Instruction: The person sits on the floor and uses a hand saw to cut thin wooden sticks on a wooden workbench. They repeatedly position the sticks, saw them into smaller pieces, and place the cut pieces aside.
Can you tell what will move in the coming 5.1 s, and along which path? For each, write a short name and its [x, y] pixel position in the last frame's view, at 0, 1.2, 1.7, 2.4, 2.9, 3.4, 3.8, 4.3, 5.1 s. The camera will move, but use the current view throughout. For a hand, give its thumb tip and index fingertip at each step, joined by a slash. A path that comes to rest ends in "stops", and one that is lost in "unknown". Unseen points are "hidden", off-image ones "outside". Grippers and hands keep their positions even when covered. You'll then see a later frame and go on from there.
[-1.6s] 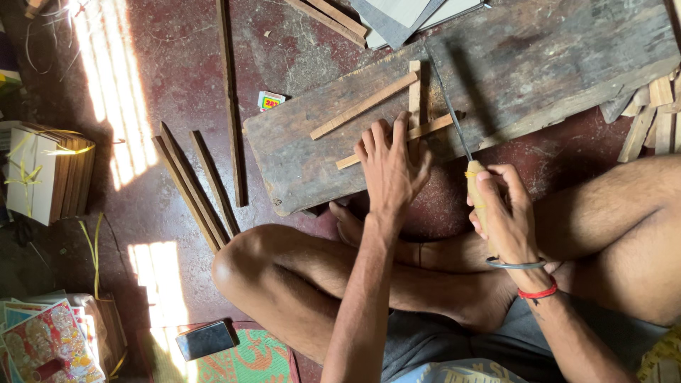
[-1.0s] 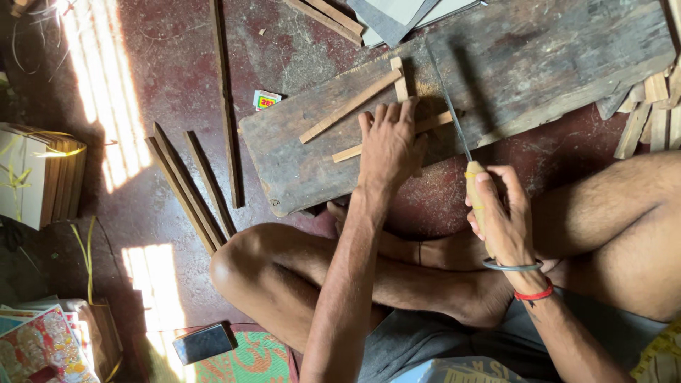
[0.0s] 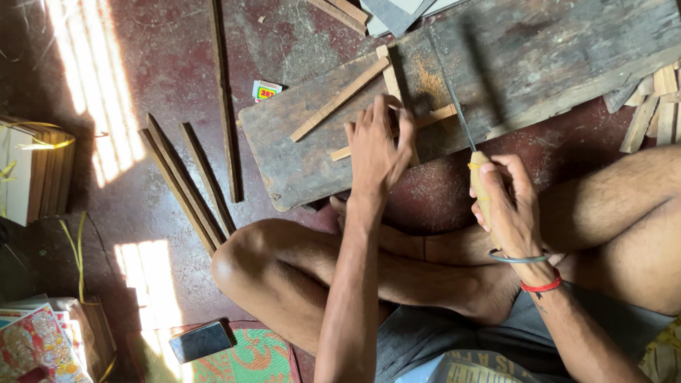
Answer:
hand saw with yellow handle: [467, 130] [447, 91] [438, 85] [441, 97] [448, 88] [455, 123] [440, 84] [456, 114] [439, 85]
short wooden stick: [396, 132] [393, 116] [389, 118] [390, 121] [397, 130] [401, 124] [395, 125] [403, 120] [392, 116]
pale flat wooden strip: [398, 103] [388, 75] stops
left hand: [405, 114]/[394, 111] [397, 91]/[395, 105] [397, 88]/[394, 104] [401, 91]/[397, 105] [403, 91]/[401, 108] [400, 81]/[395, 105] [410, 99]/[403, 117] [403, 85]/[398, 96] [404, 79]/[398, 90]
right hand: [486, 171]/[484, 166] [459, 118]/[459, 130] [456, 111]/[457, 119] [455, 122]/[462, 136] [467, 125]/[472, 140] [458, 132]/[458, 136] [460, 123]/[466, 140] [460, 133]/[464, 144] [456, 104]/[460, 116]

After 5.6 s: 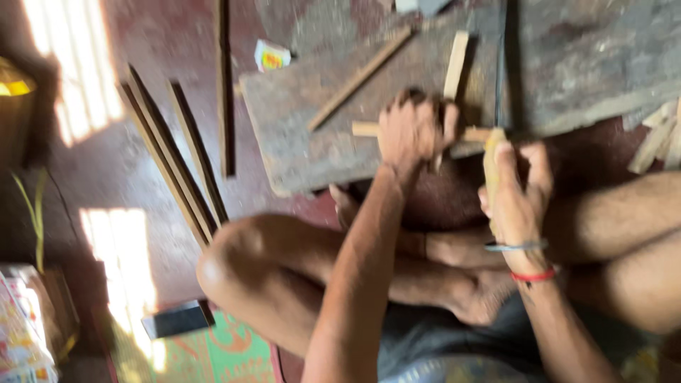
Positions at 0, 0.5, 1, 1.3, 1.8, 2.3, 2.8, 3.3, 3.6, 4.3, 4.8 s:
hand saw with yellow handle: [500, 106] [473, 92] [491, 132] [486, 117] [472, 91] [490, 133] [476, 119] [476, 83] [476, 79] [486, 103] [478, 81]
short wooden stick: [424, 132] [413, 133] [420, 127] [416, 128] [409, 126] [415, 118] [408, 111] [407, 113] [407, 112] [405, 110] [405, 106]
short brown wooden stick: [361, 79] [361, 79] [337, 71] [320, 73] stops
left hand: [448, 102]/[435, 99] [414, 92]/[403, 93] [418, 80]/[392, 35] [424, 81]/[399, 37] [425, 84]/[396, 41] [424, 72]/[397, 23] [422, 80]/[394, 41] [420, 70]/[387, 34] [419, 72]/[388, 33] [420, 72]/[390, 35] [424, 68]/[394, 28]
right hand: [504, 148]/[504, 159] [491, 133]/[501, 143] [504, 153]/[500, 165] [497, 136]/[497, 153] [491, 132]/[493, 152] [499, 140]/[497, 150] [496, 167]/[501, 180] [483, 123]/[485, 131] [491, 123]/[491, 130] [499, 141]/[492, 147] [500, 137]/[497, 143]

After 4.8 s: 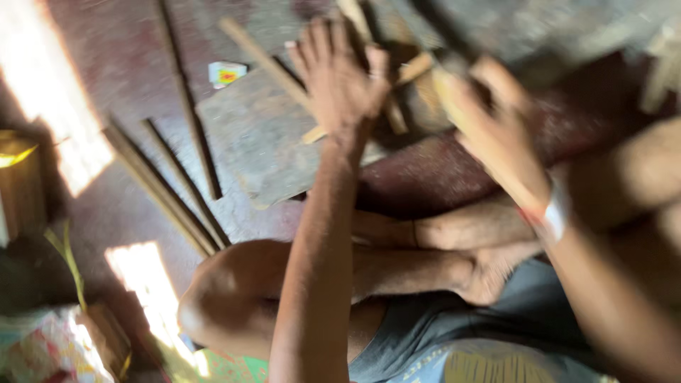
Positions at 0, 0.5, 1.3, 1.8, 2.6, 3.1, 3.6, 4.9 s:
hand saw with yellow handle: [434, 59] [467, 129] [433, 58] [545, 136] [587, 22] [481, 15] hidden outside
short wooden stick: [369, 99] [378, 105] [371, 104] [374, 119] [394, 129] [412, 212] [364, 177] [347, 233]
left hand: [377, 54]/[336, 16] [376, 50]/[336, 20] [387, 58]/[345, 26] [379, 63]/[334, 27] [388, 164]/[387, 141] [411, 223]/[408, 189] [361, 178]/[358, 162] [337, 237]/[346, 214]
right hand: [471, 118]/[472, 123] [453, 91]/[454, 100] [456, 88]/[463, 102] [563, 178]/[570, 181] [575, 57]/[614, 26] [506, 60]/[523, 21] [601, 63]/[625, 45] outside

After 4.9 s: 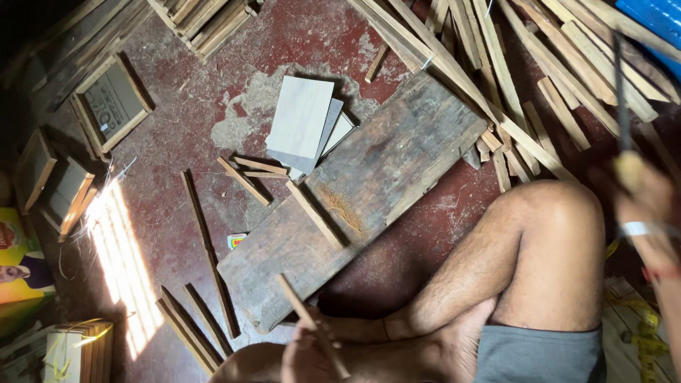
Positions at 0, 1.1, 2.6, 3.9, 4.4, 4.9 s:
hand saw with yellow handle: [625, 133] hidden [385, 182] [459, 243] stops
short wooden stick: [314, 326] hidden [211, 364] [201, 375] [234, 362] [245, 350]
long pointed wooden stick: [197, 330] [197, 330] [197, 330] [197, 330] [197, 330] [205, 355]
long square-ended wooden stick: [187, 340] [180, 371] [244, 261] [196, 365] [216, 367] [216, 367]
left hand: [305, 329]/[313, 309] outside outside/[223, 374] [213, 381]/outside [248, 365]/[247, 379] outside/[243, 378]
right hand: [598, 178]/[610, 179] [363, 301]/[369, 294] [360, 215]/[355, 207] [357, 266]/[359, 263] [345, 278]/[346, 273] [423, 214]/[424, 207]

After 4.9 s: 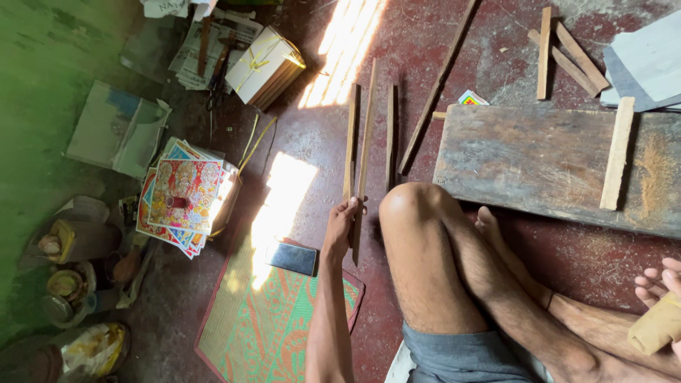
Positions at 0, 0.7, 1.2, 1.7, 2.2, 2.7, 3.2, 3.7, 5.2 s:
hand saw with yellow handle: [658, 324] outside outside outside outside outside outside outside outside
short wooden stick: [409, 190] [549, 206] outside outside outside outside outside outside outside
long pointed wooden stick: [364, 160] outside outside outside outside outside outside outside outside
left hand: [355, 200]/[367, 202] [526, 234]/[497, 226] outside outside outside outside [655, 297]/outside [592, 302]/[608, 261] outside
right hand: [664, 267]/[665, 263] outside outside outside outside outside outside outside outside

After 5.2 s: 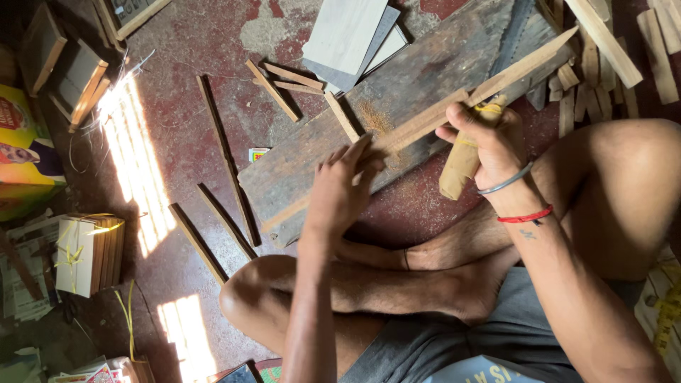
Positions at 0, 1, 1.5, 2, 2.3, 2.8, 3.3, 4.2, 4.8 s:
hand saw with yellow handle: [500, 80] [471, 93] [491, 78] [364, 114] [360, 117] [416, 123] [410, 147] [393, 98] [383, 90]
short wooden stick: [415, 126] [364, 146] [350, 145] [349, 148] [343, 150] [343, 154] [342, 153] [343, 151] [351, 147]
long pointed wooden stick: [420, 128] [363, 156] [347, 153] [346, 158] [343, 159] [342, 165] [341, 163] [345, 159] [347, 151]
left hand: [382, 162]/[377, 138] [351, 167]/[353, 147] [339, 170]/[342, 139] [335, 178]/[340, 142] [343, 169]/[346, 135] [371, 151]/[363, 124] [373, 148]/[361, 125] [366, 146]/[366, 125] [367, 147]/[368, 126]
right hand: [456, 109]/[458, 111] [446, 116]/[445, 106] [458, 96]/[465, 84] [392, 135]/[391, 114] [389, 138]/[386, 115] [394, 135]/[401, 106] [420, 165]/[418, 152] [400, 121]/[394, 83] [400, 126]/[399, 95]

